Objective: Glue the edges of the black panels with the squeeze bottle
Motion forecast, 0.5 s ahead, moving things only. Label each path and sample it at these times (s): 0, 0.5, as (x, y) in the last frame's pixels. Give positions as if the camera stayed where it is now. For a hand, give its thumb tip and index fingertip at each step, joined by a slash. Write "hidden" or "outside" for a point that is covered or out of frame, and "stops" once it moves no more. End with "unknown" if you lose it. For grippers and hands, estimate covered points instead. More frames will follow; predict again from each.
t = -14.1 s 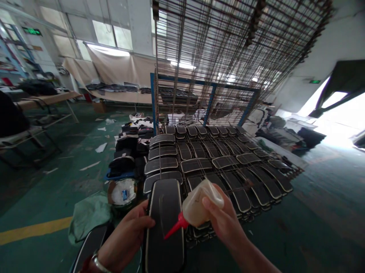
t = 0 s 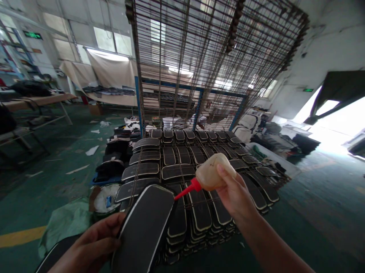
glue squeeze bottle with red nozzle: (211, 174) (205, 182)
left hand: (125, 239)/(131, 223) (132, 232)/(135, 216)
right hand: (219, 164)/(215, 166) (211, 172)/(208, 171)

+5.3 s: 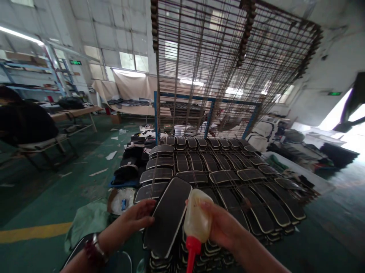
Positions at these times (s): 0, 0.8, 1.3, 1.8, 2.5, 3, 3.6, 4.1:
black panel with white edging: (168, 217) hidden hidden (163, 231) (164, 233) (161, 240) (155, 242) (151, 231)
glue squeeze bottle with red nozzle: (197, 220) (223, 183) (225, 183) (224, 186) (223, 190) (219, 207) (217, 231) (216, 239)
right hand: (201, 202)/(190, 204) (231, 176)/(226, 168) (232, 176)/(228, 171) (232, 179)/(228, 176) (230, 182)/(227, 183) (227, 197)/(224, 194) (225, 227)/(221, 206) (225, 241)/(221, 214)

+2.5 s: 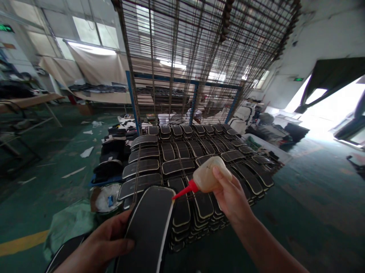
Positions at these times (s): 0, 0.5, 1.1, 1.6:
black panel with white edging: (148, 231) (145, 239) (139, 242) (134, 231)
glue squeeze bottle with red nozzle: (208, 176) (205, 194) (204, 219) (203, 227)
left hand: (138, 243)/(155, 206) (141, 235)/(155, 208) (141, 217)/(147, 204) (133, 208)/(133, 200)
right hand: (216, 167)/(213, 169) (213, 184)/(209, 180) (211, 215)/(207, 193) (211, 229)/(207, 200)

